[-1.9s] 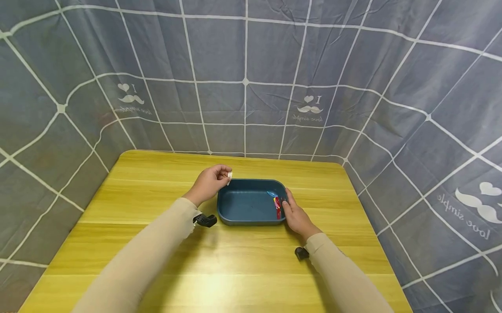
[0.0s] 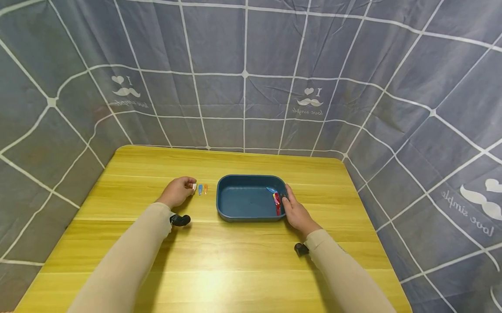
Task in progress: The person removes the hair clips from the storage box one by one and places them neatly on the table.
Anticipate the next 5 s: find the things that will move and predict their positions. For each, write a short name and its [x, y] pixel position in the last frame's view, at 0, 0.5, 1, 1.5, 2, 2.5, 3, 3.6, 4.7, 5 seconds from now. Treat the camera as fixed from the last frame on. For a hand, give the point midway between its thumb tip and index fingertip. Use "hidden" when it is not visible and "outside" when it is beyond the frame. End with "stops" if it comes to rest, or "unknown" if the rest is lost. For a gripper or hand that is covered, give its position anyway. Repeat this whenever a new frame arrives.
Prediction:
left hand: [193, 187] [193, 187] [193, 188] [193, 188] [193, 188] [193, 188] [193, 179] [232, 174] [267, 190] [269, 194]

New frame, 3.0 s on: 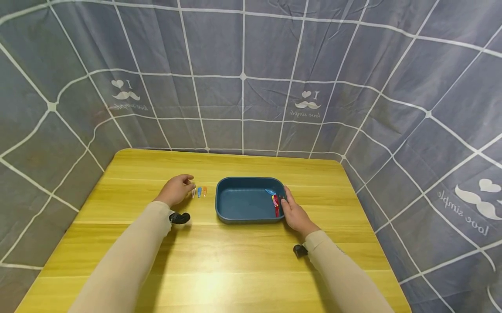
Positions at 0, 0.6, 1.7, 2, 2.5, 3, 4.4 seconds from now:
left hand: [192, 182] [231, 176] [266, 192] [268, 196] [274, 205] [277, 207] [275, 211]

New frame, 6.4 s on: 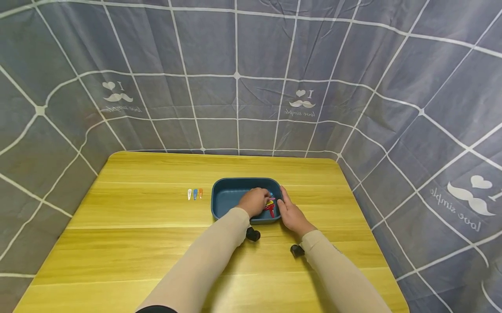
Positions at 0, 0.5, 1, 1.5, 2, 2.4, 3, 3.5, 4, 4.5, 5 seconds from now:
pink hair clip: [269, 197] [266, 193] [253, 188] [249, 185] [243, 179] [226, 176] [200, 179] [189, 177] [179, 181] [180, 189] [182, 189]
left hand: [268, 199] [264, 191] [254, 189] [247, 187] [241, 179] [225, 174] [198, 175] [189, 176] [177, 180] [179, 189] [180, 187]

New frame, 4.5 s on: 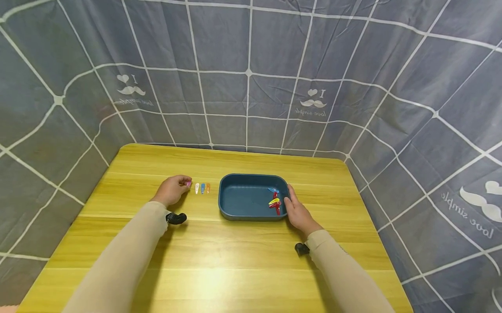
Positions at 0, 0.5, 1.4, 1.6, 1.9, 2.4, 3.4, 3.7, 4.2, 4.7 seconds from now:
left hand: [187, 184] [188, 181] [189, 184] [188, 184] [190, 183] [190, 184] [189, 184] [185, 175] [212, 163] [240, 174]

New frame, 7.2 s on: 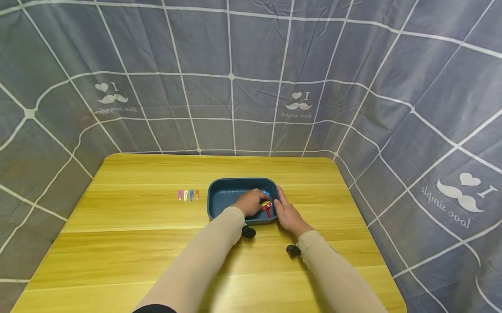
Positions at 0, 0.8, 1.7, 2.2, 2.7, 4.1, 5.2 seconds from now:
red hair clip: hidden hidden hidden [265, 200] [264, 199] [259, 192] [236, 174]
left hand: [266, 205] [267, 207] [266, 207] [263, 204] [261, 204] [260, 194] [237, 175]

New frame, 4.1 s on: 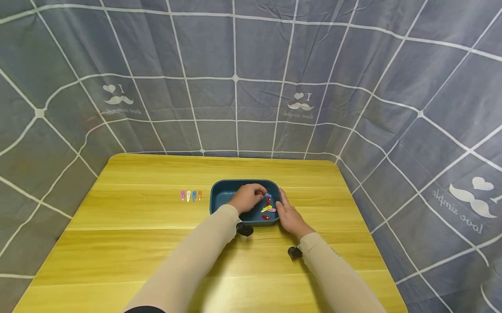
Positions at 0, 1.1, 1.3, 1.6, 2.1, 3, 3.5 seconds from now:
red hair clip: [261, 193] [240, 175] [231, 174] [216, 173] [187, 178] [177, 192] [178, 193]
left hand: [263, 195] [240, 176] [232, 175] [215, 173] [184, 178] [175, 192] [176, 194]

